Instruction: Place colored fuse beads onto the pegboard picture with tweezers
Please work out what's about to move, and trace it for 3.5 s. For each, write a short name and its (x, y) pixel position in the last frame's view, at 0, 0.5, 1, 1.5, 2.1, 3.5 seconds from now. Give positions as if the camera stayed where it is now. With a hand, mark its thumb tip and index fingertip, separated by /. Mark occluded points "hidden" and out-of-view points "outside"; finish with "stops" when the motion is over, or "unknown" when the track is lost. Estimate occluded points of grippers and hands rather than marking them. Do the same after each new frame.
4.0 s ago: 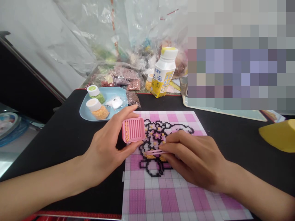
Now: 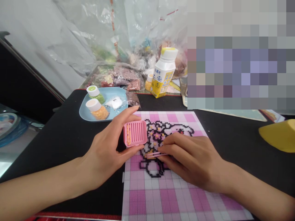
small pink ridged bead tray: (136, 133) (135, 133) (135, 134) (136, 135) (136, 135) (146, 154)
pink tweezers: (158, 155) (158, 155) (157, 154) (157, 154) (157, 154) (153, 144)
left hand: (140, 143)/(137, 108) (140, 144)/(138, 108) (140, 144)/(138, 108) (141, 146)/(139, 109) (141, 146)/(138, 109) (152, 175)/(153, 123)
right hand: (161, 154)/(162, 154) (161, 154)/(162, 153) (161, 154)/(161, 153) (162, 153)/(161, 153) (161, 154)/(161, 153) (170, 148)/(157, 140)

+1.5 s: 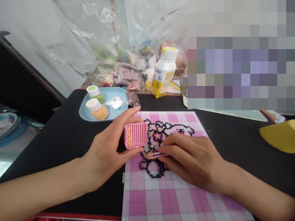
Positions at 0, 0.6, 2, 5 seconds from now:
small pink ridged bead tray: (136, 135) (136, 135) (146, 154) (138, 174)
pink tweezers: (158, 155) (157, 155) (153, 144) (161, 151)
left hand: (141, 146)/(139, 109) (141, 146)/(138, 109) (152, 175)/(153, 123) (149, 215)/(154, 160)
right hand: (162, 153)/(161, 153) (162, 154)/(162, 153) (170, 148)/(157, 141) (164, 152)/(160, 149)

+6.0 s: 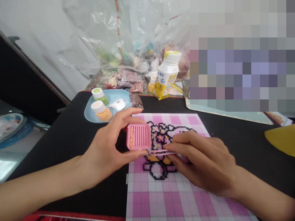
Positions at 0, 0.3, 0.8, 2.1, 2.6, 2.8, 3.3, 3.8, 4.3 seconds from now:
small pink ridged bead tray: (139, 137) (147, 154) (149, 159) (135, 132) (135, 132) (135, 133) (136, 134) (148, 154) (148, 156)
pink tweezers: (162, 152) (157, 148) (156, 148) (160, 153) (160, 153) (160, 153) (161, 152) (157, 147) (155, 150)
left hand: (147, 150)/(141, 112) (154, 176)/(154, 125) (157, 179)/(160, 132) (141, 139)/(140, 108) (141, 140)/(139, 108) (141, 141)/(139, 109) (140, 142)/(138, 108) (153, 175)/(152, 122) (153, 177)/(153, 123)
right hand: (172, 153)/(167, 147) (176, 149)/(162, 144) (174, 151)/(160, 144) (166, 154)/(165, 151) (166, 154)/(164, 150) (165, 153)/(164, 150) (166, 152)/(164, 149) (175, 150)/(161, 144) (173, 156)/(159, 148)

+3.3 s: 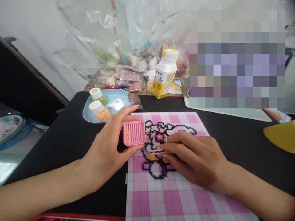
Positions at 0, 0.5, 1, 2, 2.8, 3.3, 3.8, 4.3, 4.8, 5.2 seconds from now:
small pink ridged bead tray: (134, 133) (146, 154) (147, 155) (133, 129) (134, 131) (134, 131) (134, 132) (134, 132) (145, 150) (146, 154)
pink tweezers: (159, 152) (156, 147) (154, 150) (157, 151) (159, 155) (159, 155) (158, 154) (158, 153) (154, 149) (153, 150)
left hand: (139, 141)/(136, 108) (152, 174)/(150, 122) (152, 176)/(151, 122) (140, 139)/(133, 103) (141, 141)/(134, 105) (141, 140)/(134, 105) (140, 140)/(135, 106) (140, 142)/(135, 107) (152, 167)/(149, 119) (153, 172)/(152, 123)
right hand: (165, 152)/(163, 148) (174, 149)/(160, 143) (172, 155)/(158, 148) (169, 153)/(163, 150) (165, 154)/(162, 153) (164, 154)/(162, 152) (165, 154)/(160, 150) (167, 154)/(162, 151) (172, 152)/(158, 146) (171, 157)/(157, 149)

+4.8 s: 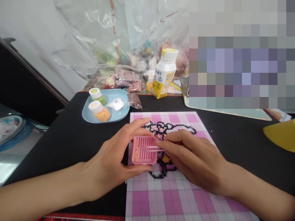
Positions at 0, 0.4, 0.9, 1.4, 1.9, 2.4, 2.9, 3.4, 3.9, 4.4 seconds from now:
small pink ridged bead tray: (144, 150) (146, 153) (144, 149) (145, 152) (133, 128) (134, 130) stops
left hand: (151, 167)/(149, 119) (153, 172)/(151, 123) (150, 164)/(150, 120) (152, 168)/(153, 123) (141, 139)/(132, 102) (142, 141)/(134, 105) (141, 142)/(132, 105) (141, 142)/(133, 105) stops
right hand: (172, 151)/(158, 145) (171, 157)/(156, 148) (172, 152)/(159, 144) (171, 155)/(157, 147) (167, 151)/(164, 148) (164, 154)/(163, 150) stops

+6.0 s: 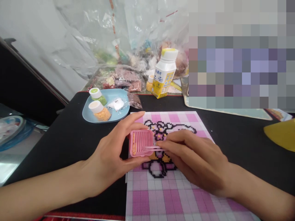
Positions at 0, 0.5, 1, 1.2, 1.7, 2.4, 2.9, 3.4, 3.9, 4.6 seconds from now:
small pink ridged bead tray: (142, 143) (145, 150) (145, 150) (143, 146) (133, 129) (134, 130) (134, 132) (143, 147) (143, 147) (139, 138)
left hand: (148, 157)/(143, 115) (153, 165)/(149, 119) (153, 167)/(150, 121) (149, 159)/(145, 117) (141, 140)/(132, 103) (140, 140)/(132, 104) (141, 142)/(135, 106) (148, 160)/(147, 117) (148, 160)/(147, 117) (144, 148)/(141, 111)
right hand: (173, 151)/(159, 146) (169, 156)/(156, 148) (169, 156)/(156, 148) (171, 150)/(158, 144) (167, 152)/(163, 151) (165, 152)/(161, 148) (166, 150)/(163, 147) (170, 153)/(156, 145) (171, 155)/(154, 147) (175, 149)/(160, 143)

